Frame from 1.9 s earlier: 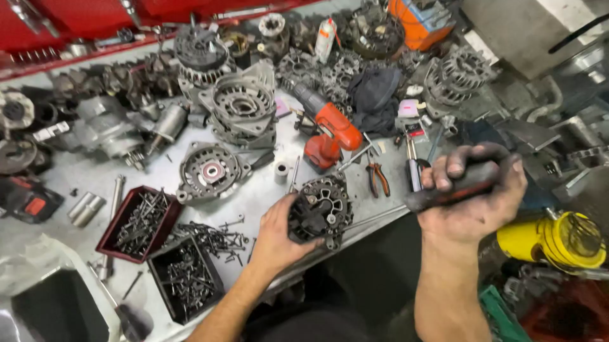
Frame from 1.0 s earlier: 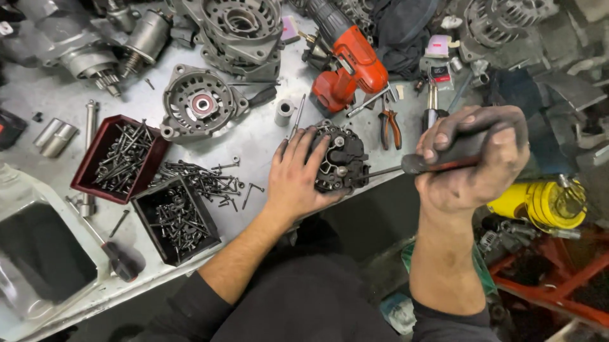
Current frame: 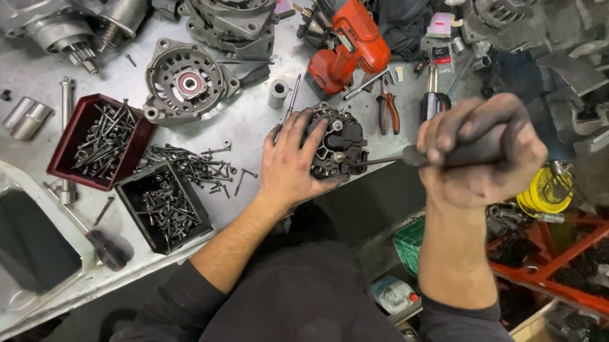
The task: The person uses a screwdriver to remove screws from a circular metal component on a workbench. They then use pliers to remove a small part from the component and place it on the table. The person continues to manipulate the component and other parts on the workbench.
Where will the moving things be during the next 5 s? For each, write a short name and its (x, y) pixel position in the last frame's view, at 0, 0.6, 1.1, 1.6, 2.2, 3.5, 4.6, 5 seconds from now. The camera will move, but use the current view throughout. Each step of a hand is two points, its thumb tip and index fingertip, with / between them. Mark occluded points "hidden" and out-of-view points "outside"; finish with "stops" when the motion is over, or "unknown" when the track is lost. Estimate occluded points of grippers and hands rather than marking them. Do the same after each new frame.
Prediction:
alternator with black regulator: (326, 143) (324, 144) (325, 143) (326, 143) (310, 150) (317, 146) stops
black and red screwdriver: (447, 154) (443, 168) (435, 158) (441, 170) (401, 180) (400, 146) (406, 140) (411, 139)
left hand: (342, 181)/(323, 119) (339, 181)/(321, 121) (352, 178)/(320, 121) (341, 185)/(324, 125) (351, 191)/(342, 137) (355, 179)/(354, 154) (361, 175)/(360, 161) (359, 174)/(357, 160)
right hand: (534, 131)/(471, 141) (503, 168)/(456, 170) (523, 167)/(467, 151) (521, 168)/(462, 191) (429, 220)/(418, 203) (360, 165)/(367, 154) (373, 149)/(398, 122) (376, 150)/(399, 122)

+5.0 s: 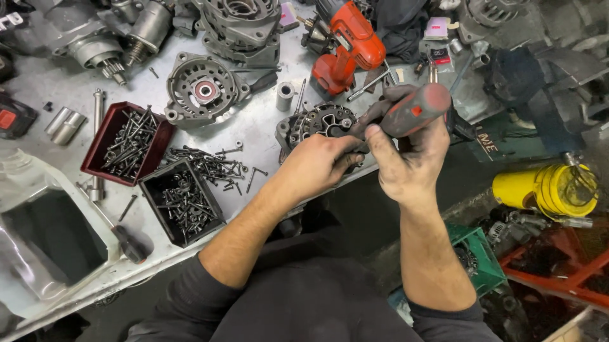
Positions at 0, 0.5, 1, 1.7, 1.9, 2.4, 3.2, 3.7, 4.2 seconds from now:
black and red screwdriver: (403, 116) (402, 117) (388, 114) (401, 131) (403, 131) (391, 111) (407, 126) (410, 124) (395, 121)
left hand: (361, 160)/(359, 148) (360, 160)/(358, 148) (360, 160)/(352, 146) (359, 167)/(342, 143) (349, 165)/(359, 144) (361, 154)/(354, 124) (356, 160)/(362, 145) (360, 163)/(364, 145) (362, 156)/(358, 120)
right hand: (372, 129)/(391, 101) (369, 129)/(391, 101) (366, 125)/(395, 102) (366, 138)/(398, 97) (360, 138)/(399, 91) (351, 132)/(384, 98) (366, 125)/(396, 100) (368, 125)/(396, 99) (360, 133)/(387, 104)

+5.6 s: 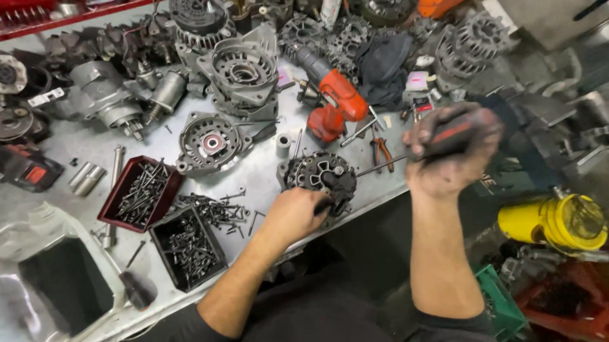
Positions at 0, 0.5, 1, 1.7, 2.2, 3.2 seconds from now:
black and red screwdriver: (440, 143) (419, 132) (418, 128) (400, 137) (396, 165) (383, 135)
left hand: (329, 211)/(330, 201) (318, 197)/(308, 187) (264, 184)/(257, 182) (298, 197)/(271, 163) (338, 219)/(327, 171) (343, 220)/(323, 163)
right hand: (500, 132)/(453, 121) (472, 117)/(424, 118) (475, 111)/(418, 119) (433, 120)/(407, 117) (410, 184)/(399, 192) (442, 105)/(389, 118)

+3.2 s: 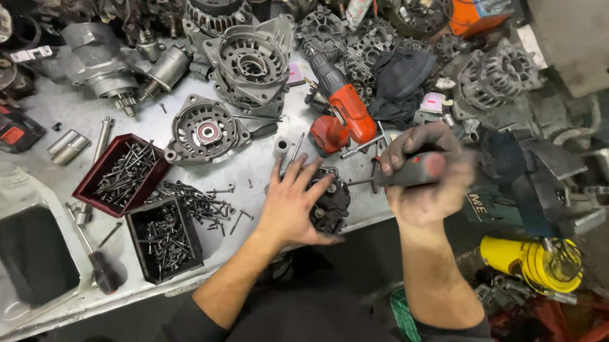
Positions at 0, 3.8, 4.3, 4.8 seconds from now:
alternator with black regulator: (311, 199) (315, 191) (316, 182) (321, 191)
black and red screwdriver: (404, 172) hidden hidden (467, 206)
left hand: (339, 238)/(329, 174) (341, 200)/(334, 174) (337, 186)/(337, 171) (346, 198)/(339, 170)

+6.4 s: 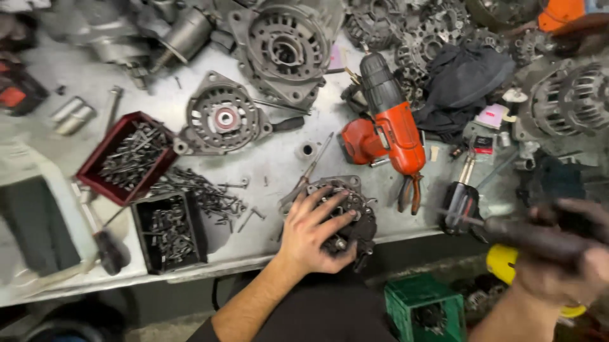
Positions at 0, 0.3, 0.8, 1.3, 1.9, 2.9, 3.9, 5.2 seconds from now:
black and red screwdriver: (514, 234) (436, 222) (386, 200) stops
brown-handled screwdriver: hidden hidden hidden hidden hidden (444, 127) (438, 130) (495, 277)
dark cloth rag: (463, 90) (463, 90) (463, 90) (463, 90) (463, 90) (471, 71) stops
left hand: (349, 246)/(351, 214) (354, 247)/(358, 217) (275, 200)/(279, 182) (289, 221)/(274, 210) (287, 229)/(276, 220) (291, 244)/(277, 233) (277, 265)/(264, 260) (365, 270)/(397, 187)
right hand: (528, 271)/(557, 251) (439, 232)/(447, 219) (382, 231)/(404, 216) (397, 253)/(406, 248) (441, 177)/(454, 171) (498, 97)/(526, 87) (436, 137)/(441, 120) (539, 225)/(481, 212)

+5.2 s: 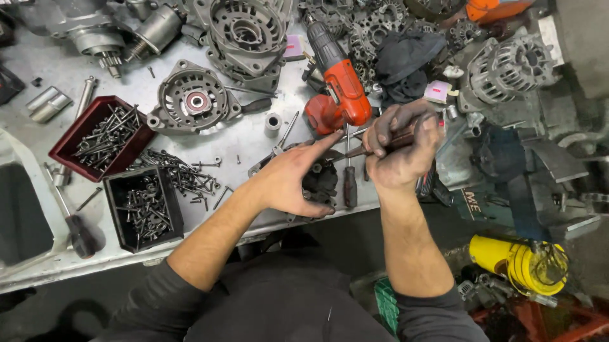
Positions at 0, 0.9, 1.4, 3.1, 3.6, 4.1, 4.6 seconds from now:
alternator with black regulator: (299, 181) (295, 183) (306, 182) (308, 177) (311, 178) (311, 179) (312, 183)
brown-handled screwdriver: (392, 143) (357, 139) (350, 123) hidden hidden (406, 156) (350, 116)
left hand: (323, 212)/(337, 130) (323, 209)/(337, 140) (298, 219)/(305, 150) (320, 187)/(311, 161) (317, 178)/(319, 162) (326, 201)/(313, 152) (317, 209)/(309, 151)
right hand: (436, 119)/(400, 129) (417, 118)/(387, 135) (411, 123)/(392, 129) unknown

